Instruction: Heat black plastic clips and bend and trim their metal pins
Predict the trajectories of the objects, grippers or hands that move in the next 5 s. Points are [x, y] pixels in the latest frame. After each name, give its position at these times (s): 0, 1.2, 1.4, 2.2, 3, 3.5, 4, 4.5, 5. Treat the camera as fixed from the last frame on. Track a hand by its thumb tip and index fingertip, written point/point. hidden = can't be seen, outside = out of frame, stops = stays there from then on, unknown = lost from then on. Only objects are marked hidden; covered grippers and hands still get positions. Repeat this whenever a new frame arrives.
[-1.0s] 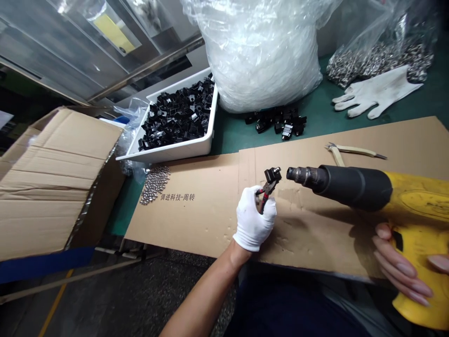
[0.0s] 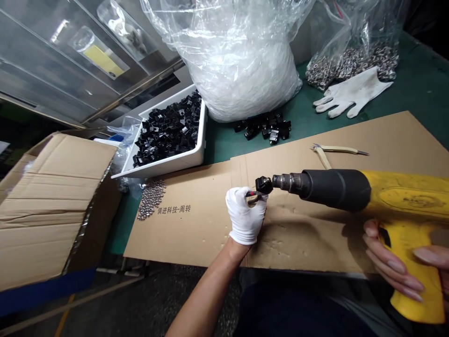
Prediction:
yellow heat gun: [382, 198] [386, 195] [386, 195] [388, 194] [387, 194] outside outside outside outside
red and black handled pliers: [253, 196] [255, 195] [255, 195] [255, 195] [255, 195] [255, 194] [250, 183] [245, 180] [256, 218]
black plastic clip: [264, 184] [267, 185] [267, 184] [267, 185] [267, 183] [265, 182] [255, 171] [251, 160] [258, 195]
metal hex key: hidden hidden hidden hidden hidden hidden [334, 196] [334, 196] [320, 189]
left hand: [261, 193]/[252, 191] [263, 193]/[252, 192] [263, 194]/[252, 192] [263, 194]/[252, 192] [263, 193]/[252, 191] [260, 192]/[250, 191] [256, 183]/[246, 178] [253, 185]/[247, 173] [249, 221]/[272, 224]
right hand: [420, 252]/[373, 236] [420, 252]/[375, 236] [422, 252]/[375, 238] [421, 250]/[376, 236] [409, 227]/[376, 236] unknown

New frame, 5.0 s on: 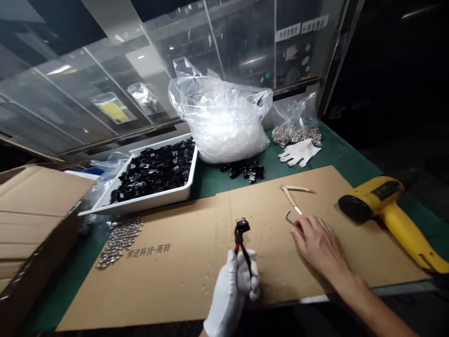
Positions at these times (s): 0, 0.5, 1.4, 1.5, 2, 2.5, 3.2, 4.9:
red and black handled pliers: [240, 248] [254, 311] [259, 315] [260, 316] [259, 314] [259, 311] [259, 310] [262, 324]
black plastic clip: [242, 227] [259, 286] [268, 291] [270, 293] [268, 293] [266, 292] [265, 291] [273, 299]
metal hex key: [291, 221] [293, 240] [274, 269] [273, 272] [275, 277] [274, 278] [276, 281] hidden
left hand: [234, 250]/[254, 255] [248, 310]/[269, 323] [256, 315]/outside [257, 318]/outside [256, 315]/outside [256, 312]/outside [257, 309]/outside [264, 324]/outside
right hand: [296, 229]/[298, 230] [294, 245]/[292, 239] [276, 273]/[264, 264] [276, 274]/[263, 265] [276, 281]/[265, 272] [274, 281]/[266, 274] [275, 286]/[269, 277] unknown

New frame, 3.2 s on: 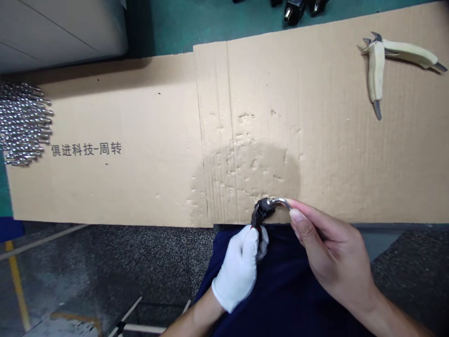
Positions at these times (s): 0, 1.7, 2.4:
metal hex key: [286, 204] hidden [296, 196]
left hand: [255, 229]/[263, 252] [259, 233]/[258, 246] [251, 226]/[263, 243]

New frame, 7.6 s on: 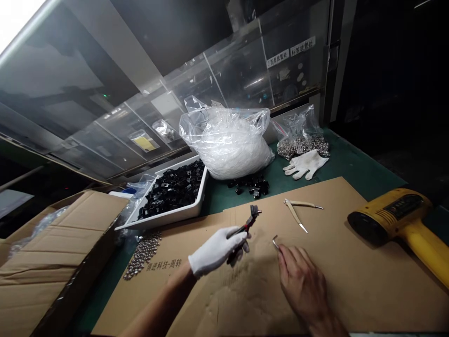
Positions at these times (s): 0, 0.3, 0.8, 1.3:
red and black handled pliers: [242, 232] [255, 276] [264, 297] [268, 296]
black plastic clip: [255, 211] [270, 253] [283, 278] [284, 276]
left hand: [247, 232]/[249, 240] [260, 288]/[262, 304] [262, 325]/[267, 328] [273, 306]/[275, 321]
right hand: [282, 255]/[276, 248] [276, 272]/[273, 242] [289, 284]/[286, 263] [285, 284]/[280, 264]

